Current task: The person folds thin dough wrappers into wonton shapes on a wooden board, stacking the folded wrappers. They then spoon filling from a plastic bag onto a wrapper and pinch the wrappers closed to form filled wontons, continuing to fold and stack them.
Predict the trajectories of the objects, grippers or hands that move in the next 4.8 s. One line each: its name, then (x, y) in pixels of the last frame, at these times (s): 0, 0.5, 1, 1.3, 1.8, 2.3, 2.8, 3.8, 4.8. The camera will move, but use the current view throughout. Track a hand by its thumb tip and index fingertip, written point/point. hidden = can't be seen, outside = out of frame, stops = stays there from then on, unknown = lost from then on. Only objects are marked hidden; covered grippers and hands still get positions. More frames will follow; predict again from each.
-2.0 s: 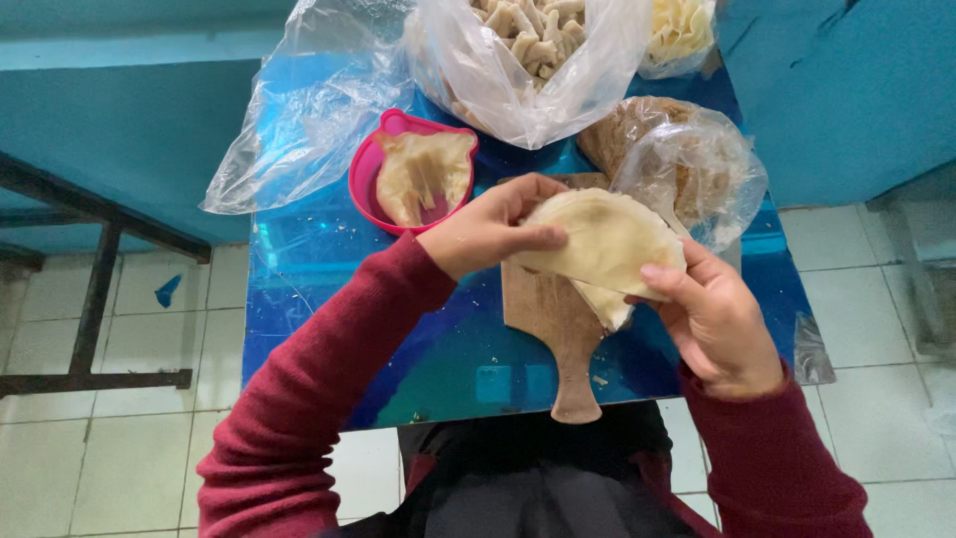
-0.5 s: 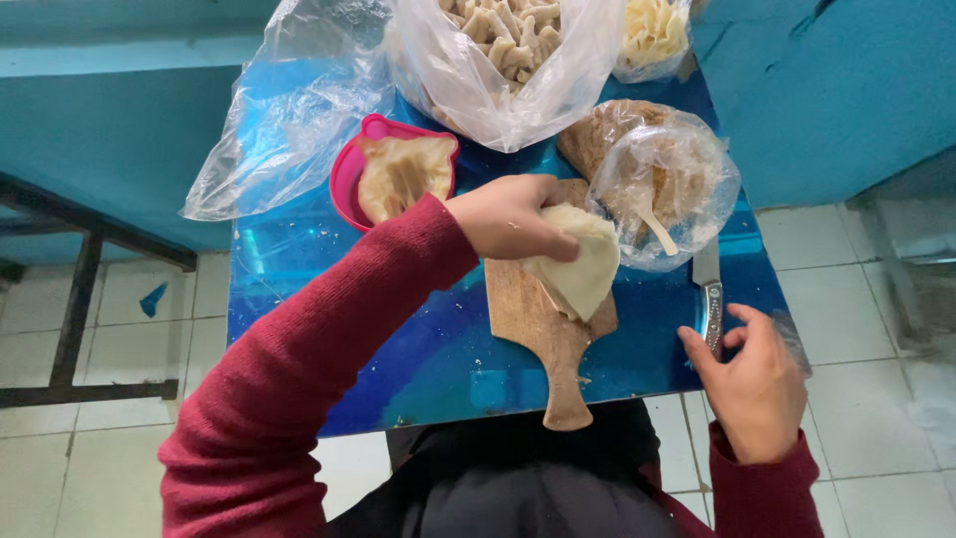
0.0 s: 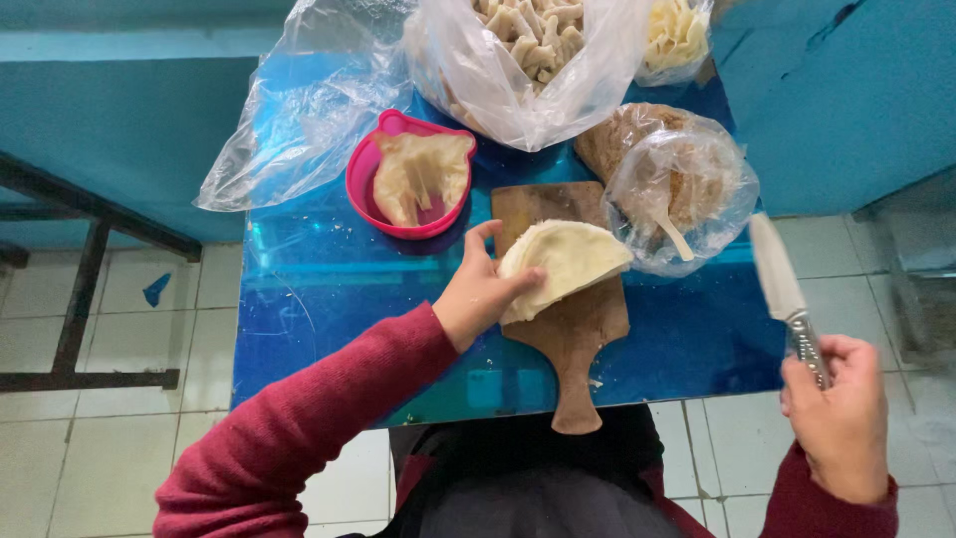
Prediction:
kitchen knife with metal handle: (787, 303) (648, 293) (591, 312) (588, 307) (578, 298) (577, 304) (643, 318) (775, 345) (747, 301)
thick stack of dough wrappers: (538, 273) (554, 287) (536, 329) (533, 331) (530, 343) (527, 342) (522, 336) (529, 282) (493, 286)
left hand: (542, 273)/(500, 224) (567, 346)/(571, 250) (536, 331)/(591, 267) (530, 322)/(574, 272) (522, 327)/(564, 291) (558, 281)/(560, 284) (561, 274)/(562, 267) (533, 278)/(521, 214) (506, 290)/(491, 258)
right hand: (786, 351)/(809, 341) (660, 353)/(665, 330) (614, 354)/(611, 309) (613, 355)/(609, 308) (595, 339)/(594, 299) (592, 337)/(591, 300) (577, 328)/(581, 293) (788, 404)/(806, 375) (676, 282)/(693, 259)

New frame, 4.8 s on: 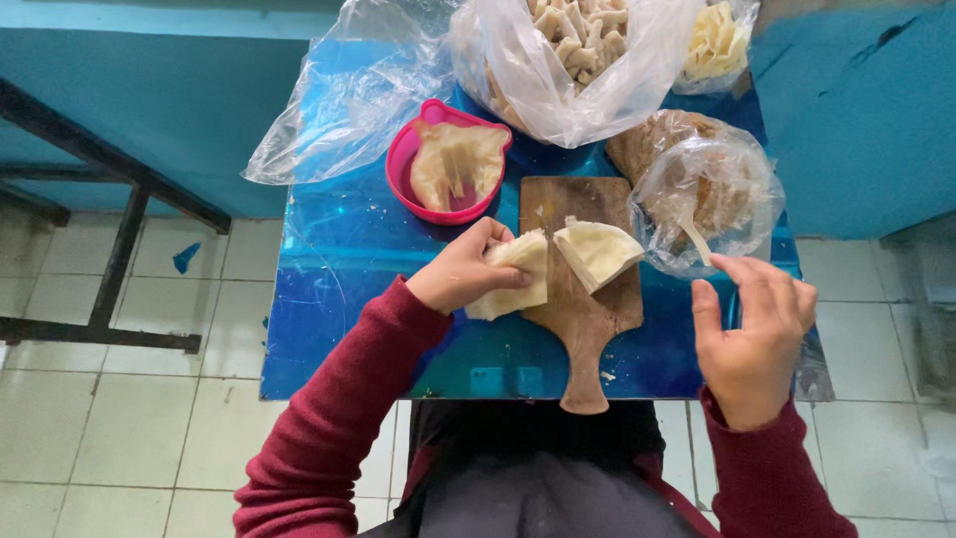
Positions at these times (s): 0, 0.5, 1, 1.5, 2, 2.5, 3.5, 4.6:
kitchen knife with metal handle: (766, 306) (755, 279) stops
clear plastic wrapper bag: (356, 97) (356, 97) (318, 100) (372, 61) (278, 50) (252, 89) (305, 126) (331, 129)
thick stack of dough wrappers: (512, 278) (539, 308) (537, 247) outside (430, 47) (350, 33) (403, 88) (403, 88)
wedge-shaped stack of dough wrappers: (597, 251) (597, 251) hidden hidden hidden hidden (580, 254) (573, 270)
left hand: (526, 282)/(514, 251) (550, 292)/(543, 252) outside (328, 10)/(341, 24) (381, 33)/outside (412, 48)/(456, 33) (388, 128)/(389, 82) (583, 442)/(625, 411)
right hand: (695, 287)/(714, 266) (557, 322)/(543, 263) (558, 255)/(555, 205) (436, 4)/outside (418, 27)/(411, 13) (328, 34)/(298, 5) (560, 272)/(560, 220) (573, 286)/(568, 236)

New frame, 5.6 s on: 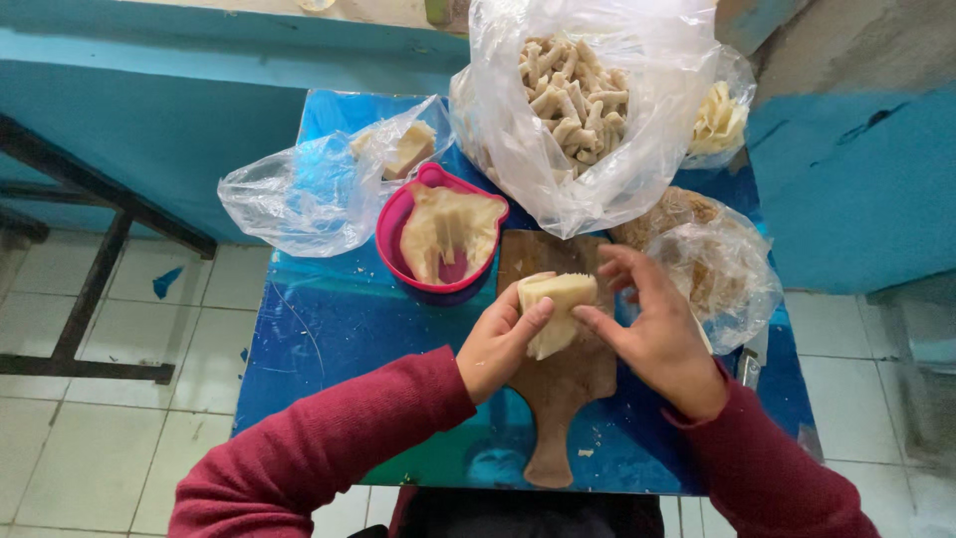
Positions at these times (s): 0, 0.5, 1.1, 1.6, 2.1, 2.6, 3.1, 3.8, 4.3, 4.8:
wedge-shaped stack of dough wrappers: (556, 309) (559, 323) (562, 324) (562, 327) (558, 290) (334, 173) (343, 189) (355, 210) stops
thin bunch of dough wrappers: hidden hidden hidden hidden (652, 339) (588, 304) (572, 325) (555, 329) (556, 328) (561, 321)
left hand: (545, 302)/(557, 277) (544, 306)/(571, 292) (549, 307)/(575, 292) (553, 309)/(577, 300) (555, 292)/(566, 263) (354, 141)/(350, 131) (363, 161)/(361, 135) (519, 287)/(569, 298) (537, 341)/(557, 285) (545, 339)/(547, 270)
right hand: (583, 312)/(607, 250) (579, 322)/(577, 307) (587, 325)/(576, 309) (583, 328)/(577, 313) (662, 305)/(682, 294) (610, 283)/(604, 274) (587, 307)/(573, 296) (561, 368)/(568, 341) (568, 359)/(565, 344) (601, 285)/(595, 284)

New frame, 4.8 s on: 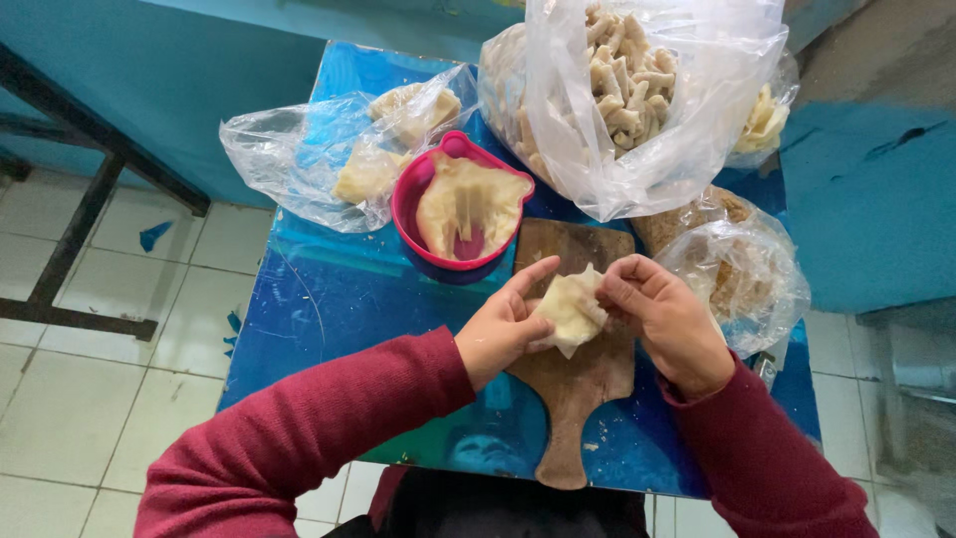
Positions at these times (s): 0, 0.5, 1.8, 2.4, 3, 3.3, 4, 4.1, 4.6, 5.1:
thin bunch of dough wrappers: (571, 311) (552, 336) (561, 315) (528, 293) (523, 283) (549, 296) (552, 300) (552, 304) (533, 291) (526, 284)
fanned pile of thin dough wrappers: hidden (576, 255) (578, 270) (579, 272) (578, 271) (585, 265) (585, 265) (585, 265) (585, 265) (585, 274)
left hand: (552, 328)/(560, 258) (538, 353)/(535, 289) (552, 333)/(527, 252) (522, 307)/(500, 248) (517, 308)/(497, 242) (528, 340)/(515, 245) (545, 333)/(518, 247) (545, 331)/(520, 248) (524, 314)/(496, 243) (517, 307)/(489, 239)
right hand: (615, 278)/(609, 277) (590, 276)/(596, 266) (592, 300)/(581, 301) (591, 291)/(593, 284) (574, 304)/(577, 294) (568, 332)/(572, 308) (571, 331)/(566, 315) (578, 328)/(573, 316) (645, 269)/(647, 269) (584, 320)/(582, 308)

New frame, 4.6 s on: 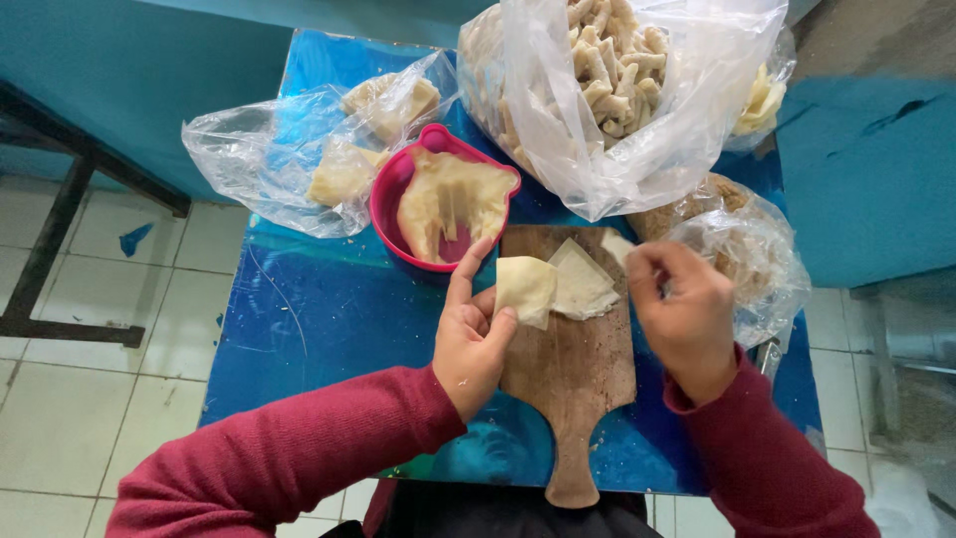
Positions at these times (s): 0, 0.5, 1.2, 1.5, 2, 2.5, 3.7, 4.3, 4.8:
thin bunch of dough wrappers: (524, 288) (517, 281) (544, 296) (544, 298) (549, 303) (518, 286) (547, 292) (550, 295) (533, 286)
left hand: (515, 313)/(484, 240) (508, 305)/(476, 236) (521, 339)/(499, 244) (530, 335)/(500, 244) (533, 347)/(511, 250) (505, 319)/(471, 239) (537, 333)/(496, 244) (536, 326)/(501, 240) (514, 305)/(478, 230)
right hand: (639, 261)/(641, 261) (577, 317)/(576, 304) (554, 343)/(554, 323) (555, 344)/(551, 322) (566, 336)/(564, 328) (633, 283)/(640, 280) (553, 360)/(552, 326) (564, 337)/(568, 315) (667, 269)/(674, 266)

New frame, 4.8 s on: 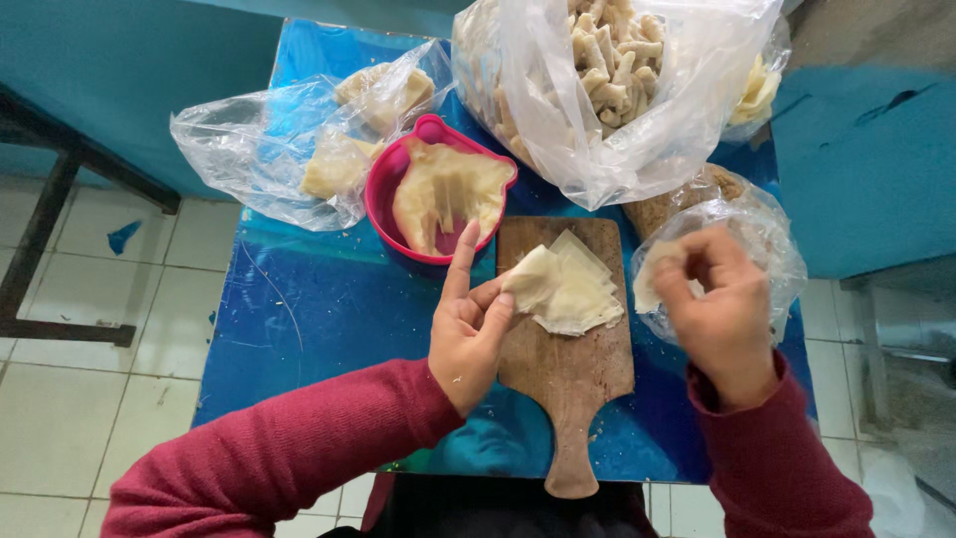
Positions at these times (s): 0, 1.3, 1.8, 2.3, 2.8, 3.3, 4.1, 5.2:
thin bunch of dough wrappers: (530, 278) (553, 293) (552, 307) (541, 309) (534, 302) (546, 309) (580, 350) hidden
left hand: (511, 297)/(474, 222) (537, 338)/(504, 236) (564, 350)/(501, 235) (546, 327)/(526, 240) (517, 293)/(502, 230) (527, 316)/(509, 234) (558, 345)/(572, 336) (569, 389)/(562, 378)
right hand: (663, 259)/(670, 257) (557, 337)/(555, 317) (571, 332)/(563, 313) (657, 250)/(640, 244) (592, 358)/(576, 327) (564, 374)/(582, 334) (598, 367)/(578, 354) (759, 89)/(774, 80)

